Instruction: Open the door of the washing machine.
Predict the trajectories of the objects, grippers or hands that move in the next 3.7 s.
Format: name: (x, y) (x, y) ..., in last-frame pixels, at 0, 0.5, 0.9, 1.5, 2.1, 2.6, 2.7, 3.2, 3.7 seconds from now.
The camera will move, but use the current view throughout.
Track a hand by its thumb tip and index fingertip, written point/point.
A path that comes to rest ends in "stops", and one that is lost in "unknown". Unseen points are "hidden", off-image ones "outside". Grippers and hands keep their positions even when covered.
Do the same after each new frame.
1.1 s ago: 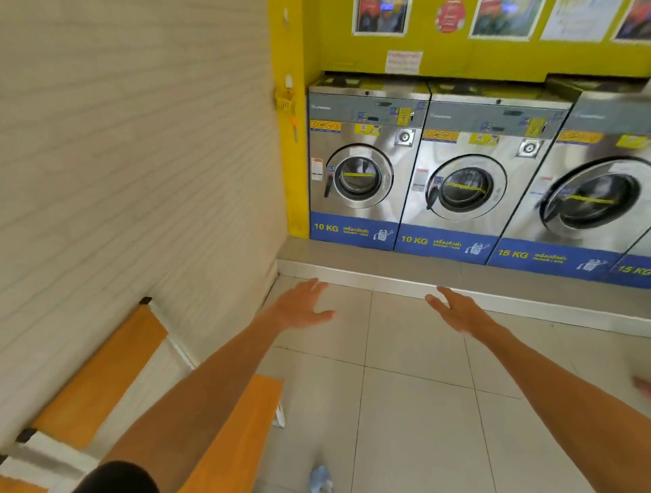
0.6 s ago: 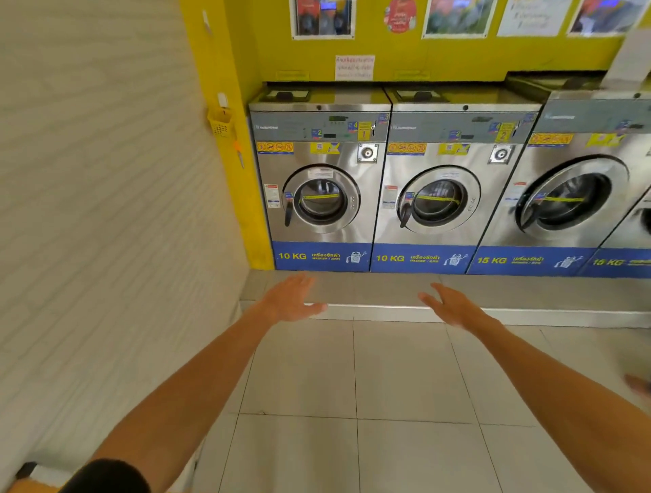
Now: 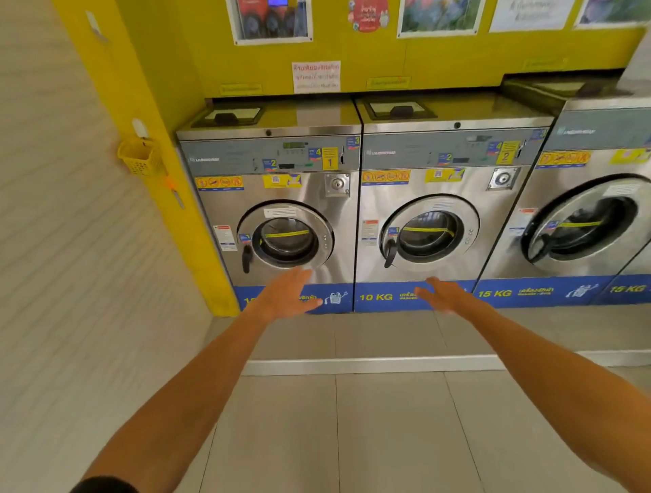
round steel washing machine door: (429, 232) (429, 232) (429, 232) (432, 235) (433, 239) (441, 253) (446, 255) (454, 259) (464, 263)
left hand: (321, 301)/(311, 272) (352, 230)/(350, 209) (370, 201)/(378, 194) (368, 195)/(388, 181) (366, 199)/(388, 180) (372, 198)/(388, 176) (371, 198)/(387, 176) (372, 209)/(383, 179) (373, 221)/(378, 192)
right hand: (416, 290)/(429, 282) (410, 245)/(424, 244) (399, 233)/(410, 234) (388, 240)/(394, 245) (392, 249)/(399, 252) (423, 276)/(427, 276) (433, 281)/(436, 281) (455, 296)/(457, 291) (468, 301)/(471, 293)

